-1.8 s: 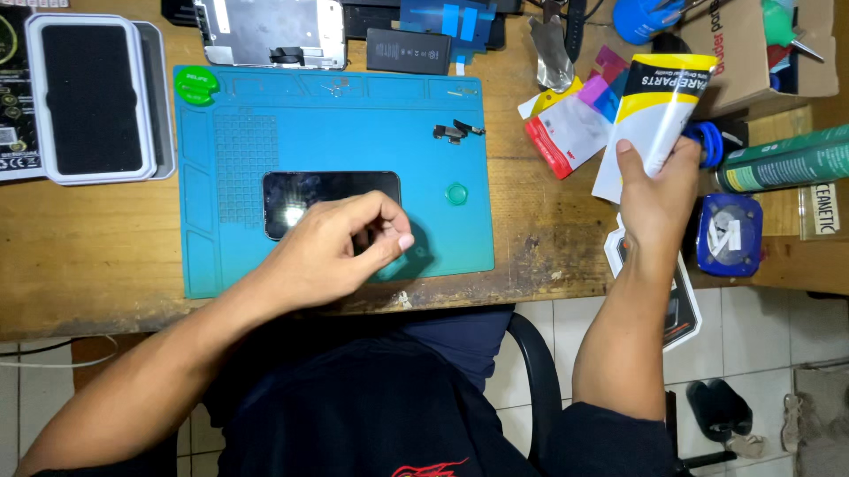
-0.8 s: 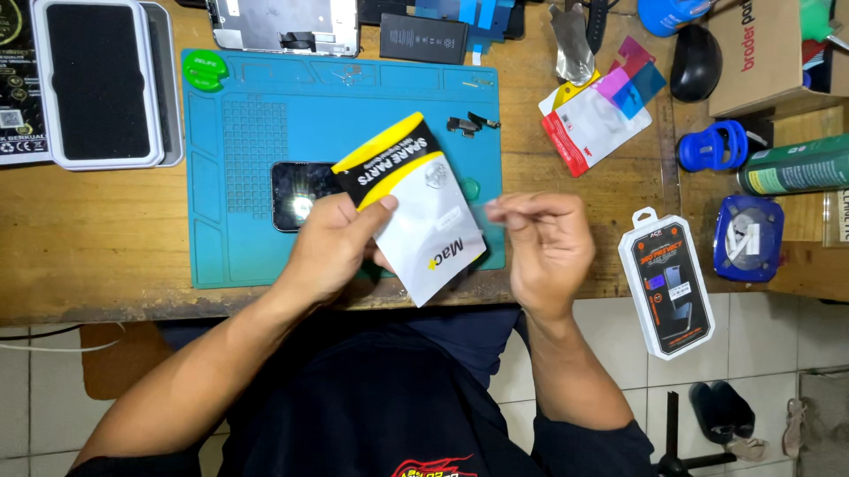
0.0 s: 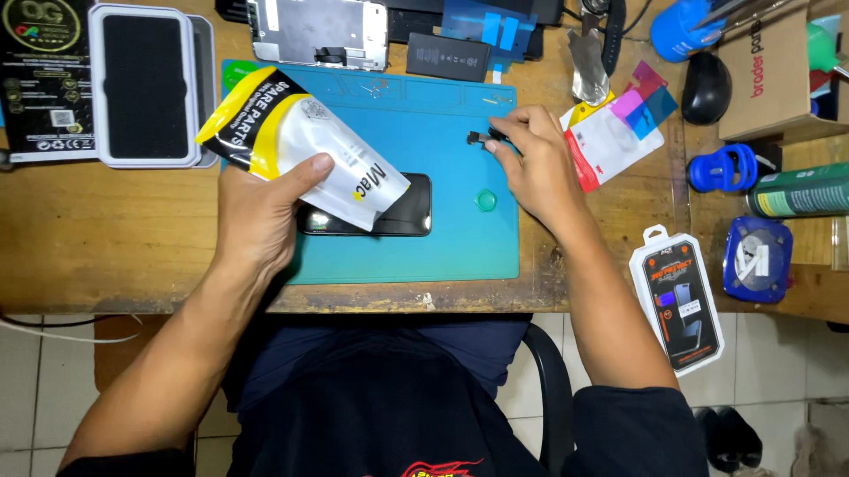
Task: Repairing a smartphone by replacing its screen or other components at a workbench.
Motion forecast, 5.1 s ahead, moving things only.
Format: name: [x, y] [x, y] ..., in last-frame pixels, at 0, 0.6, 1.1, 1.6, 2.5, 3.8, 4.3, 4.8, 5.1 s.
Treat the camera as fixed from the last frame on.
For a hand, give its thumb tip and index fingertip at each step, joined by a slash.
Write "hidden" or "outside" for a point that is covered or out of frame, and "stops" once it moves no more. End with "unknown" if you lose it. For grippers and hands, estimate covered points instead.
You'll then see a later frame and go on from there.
white and yellow spare parts pouch: [308, 148] [314, 143] [312, 143] [320, 143] [325, 144] [375, 178] [363, 185] [434, 173] [539, 151]
small black flex cable part: [486, 136] [474, 167] [448, 177] [437, 181] [451, 201] [387, 182] [354, 194] [426, 195] [535, 169]
left hand: [335, 157]/[303, 126] [338, 148]/[303, 124] [339, 150]/[298, 124] [347, 154]/[299, 123] [358, 163]/[307, 127] [380, 201]/[372, 165] [372, 204]/[354, 163] [385, 221]/[378, 195] [345, 200]/[339, 169]
right hand: [494, 143]/[494, 123] [466, 178]/[474, 151] [466, 179]/[449, 162] [443, 186]/[445, 167] [432, 202]/[449, 173] [403, 225]/[412, 141] [412, 218]/[449, 172] [488, 197]/[497, 165] [568, 132]/[576, 106]

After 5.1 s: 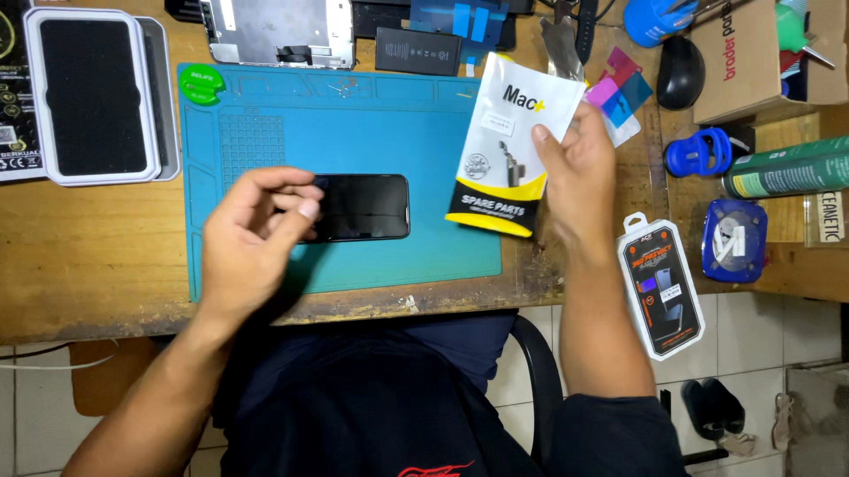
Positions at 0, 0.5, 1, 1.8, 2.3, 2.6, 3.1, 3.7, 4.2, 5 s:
pink and blue plastic films: [618, 87] [621, 87] [633, 80] [591, 152] [593, 152] [646, 151] [648, 142] [649, 161] stops
white and red pouch: [621, 127] [621, 127] [621, 127] [621, 127] [621, 127] [621, 127] [621, 127] [629, 98] [370, 154] [284, 85]
black phone battery: [418, 52] [418, 52] [418, 52] [418, 52] [418, 52] [418, 52] [418, 52] [418, 52] [418, 52] [405, 65]
blue film with white labels: [458, 24] [458, 24] [458, 24] [458, 24] [458, 24] [458, 24] [458, 24] [458, 24] [458, 24] [459, 51]
left hand: [316, 208]/[307, 176] [253, 187]/[257, 179] [252, 183]/[259, 177] [261, 182]/[268, 177] [251, 185]/[256, 179] [287, 190]/[292, 181] [329, 197]/[336, 188] [229, 152]/[237, 147] [391, 156]/[376, 130] [297, 75]/[250, 110]
right hand: [542, 126]/[549, 99] [597, 110]/[637, 95] [606, 116]/[647, 103] [586, 162]/[611, 166] [569, 168]/[611, 154] [611, 170]/[633, 151] [631, 140]/[680, 110] [679, 85]/[691, 76] [415, 100]/[416, 84] [410, 63]/[421, 50]

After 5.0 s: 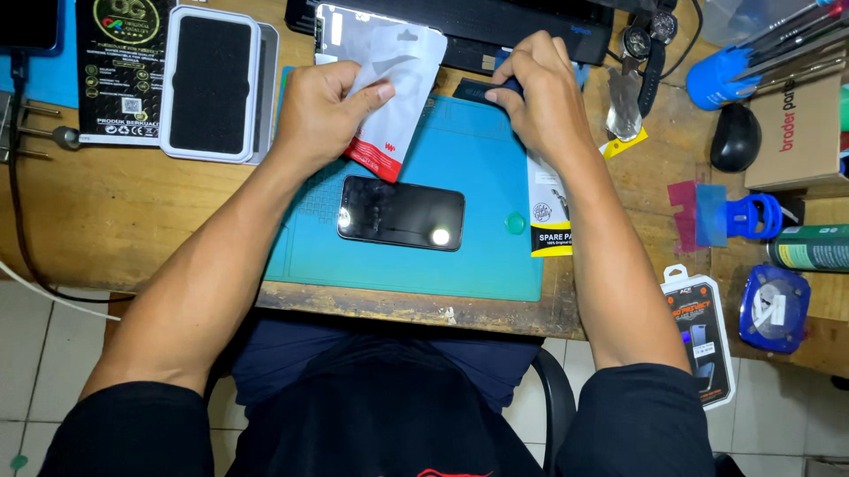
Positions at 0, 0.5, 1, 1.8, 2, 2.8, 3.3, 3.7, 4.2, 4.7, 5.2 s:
white and red pouch: [387, 95] [388, 134] [433, 175] [410, 173] [415, 160] [412, 142] [385, 177] [403, 171] [406, 158] [425, 133] [435, 138]
black phone battery: [483, 93] [551, 69] [488, 126] [418, 127] [380, 148] [395, 116] [366, 158] [465, 139] [548, 125] [550, 119] [546, 129]
blue film with white labels: [540, 88] [540, 106] [499, 175] [521, 156] [541, 103] [185, 78] [216, 105] stops
left hand: [388, 88]/[342, 113] [393, 122]/[375, 117] [477, 135]/[464, 130] [410, 132]/[412, 133] [371, 137]/[378, 137] [366, 136]/[364, 135] [354, 129]/[363, 114] [417, 139]/[409, 123] [402, 162]/[381, 125] [420, 120]/[399, 124] [415, 120]/[404, 124]
right hand: [487, 92]/[501, 82] [545, 75]/[558, 60] [507, 133]/[519, 121] [521, 156]/[523, 143] [542, 108]/[536, 102] [199, 65]/[216, 71] [346, 73]/outside [484, 139]/[494, 111] [578, 130]/[589, 109] [575, 139]/[605, 99] [573, 125]/[573, 125]

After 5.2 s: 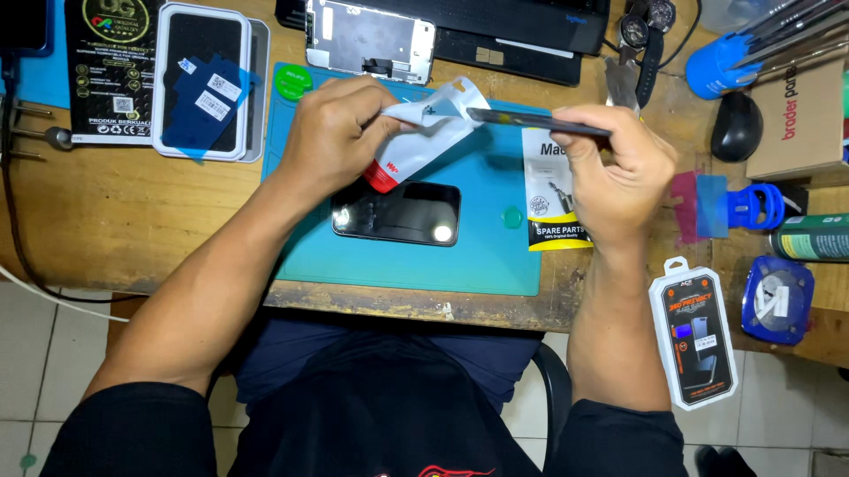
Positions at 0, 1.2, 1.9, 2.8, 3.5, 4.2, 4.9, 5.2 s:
white and red pouch: [424, 133] [441, 141] [437, 161] [430, 141] [435, 146] [572, 182] [564, 186] [596, 177]
black phone battery: [537, 122] hidden hidden hidden hidden [578, 176] [563, 180] [596, 174]
left hand: [405, 115]/[394, 120] [427, 144]/[437, 129] [432, 141]/[436, 135] [415, 120]/[417, 116] [412, 121]/[415, 127] [373, 136]/[377, 125] [202, 119]/[189, 103] [198, 100]/[166, 54]
right hand: [564, 116]/[564, 116] [434, 145]/[464, 149] [443, 149]/[474, 150] [461, 161]/[461, 122] [470, 176]/[445, 137] [578, 189]/[609, 170] [544, 201]/[600, 176] [584, 193]/[622, 161]

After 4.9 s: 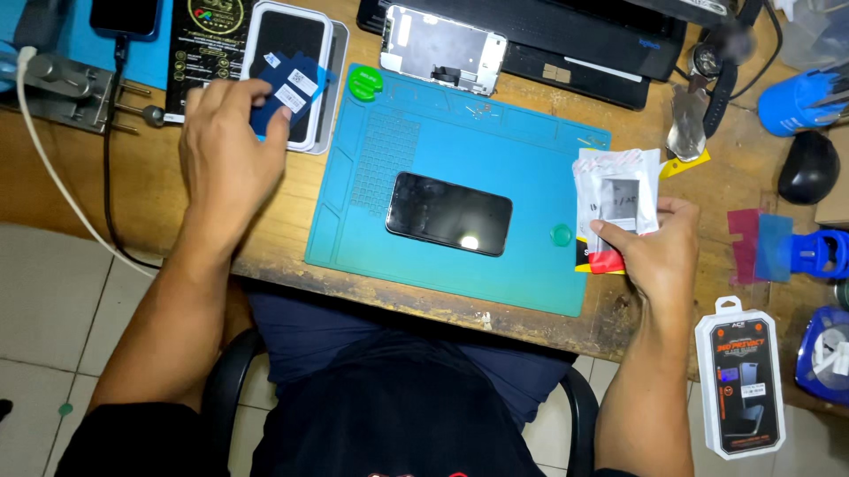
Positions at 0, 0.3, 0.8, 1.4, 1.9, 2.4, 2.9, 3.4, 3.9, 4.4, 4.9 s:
white and red pouch: [618, 209] [653, 205] stops
black phone battery: [618, 204] [653, 201] stops
blue film with white labels: [289, 90] [285, 92] [280, 106] [283, 120] [290, 119] [288, 108] [393, 115] [491, 186] [486, 196] [475, 189] [434, 169]
left hand: [283, 111]/[273, 95] [280, 93]/[259, 48] [291, 92]/[307, 52] [294, 95]/[293, 76] [294, 87]/[292, 75] [286, 70]/[291, 52] [381, 86]/[376, 57] [428, 163]/[439, 148] [441, 180]/[450, 180] [427, 170]/[435, 163] [374, 151]/[368, 123]
right hand: [597, 223]/[658, 203] [639, 220]/[683, 190] [650, 196]/[706, 170] [672, 202]/[724, 182] [678, 203]/[729, 185] [676, 201]/[726, 185] [543, 201]/[575, 162] [510, 180]/[515, 168] [504, 180]/[505, 172] [493, 182]/[499, 171] [453, 166]/[465, 150]

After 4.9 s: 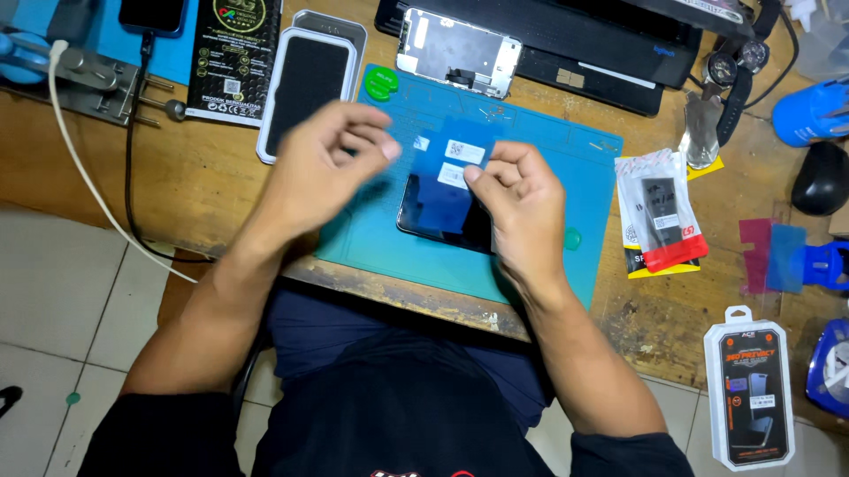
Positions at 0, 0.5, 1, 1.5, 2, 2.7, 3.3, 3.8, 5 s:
blue film with white labels: [448, 170] [317, 97] [308, 93] [307, 91] [324, 109] [331, 137] [341, 133] [409, 149] hidden
white tray with black foam: [305, 93] [302, 100] [293, 88] [294, 88] [310, 104] [325, 136] [331, 134] [400, 152] [438, 163]
cracked phone screen with silver back: [459, 53] [459, 53] [459, 53] [459, 53] [459, 53] [449, 49] [444, 45] [504, 126] [449, 173]
left hand: [389, 151]/[385, 124] [266, 86]/[269, 99] [253, 77]/[254, 76] [258, 81]/[263, 62] [315, 115]/[278, 69] [326, 145]/[304, 109] [336, 139]/[315, 111] [369, 146]/[375, 129] [424, 192]/[434, 164]
right hand: [466, 168]/[479, 153] [331, 94]/[342, 72] [327, 88]/[344, 58] [321, 85]/[339, 53] [351, 80]/[377, 38] [469, 79]/[478, 26] [458, 76]/[472, 53] [524, 137]/[526, 113] [430, 221]/[474, 168]

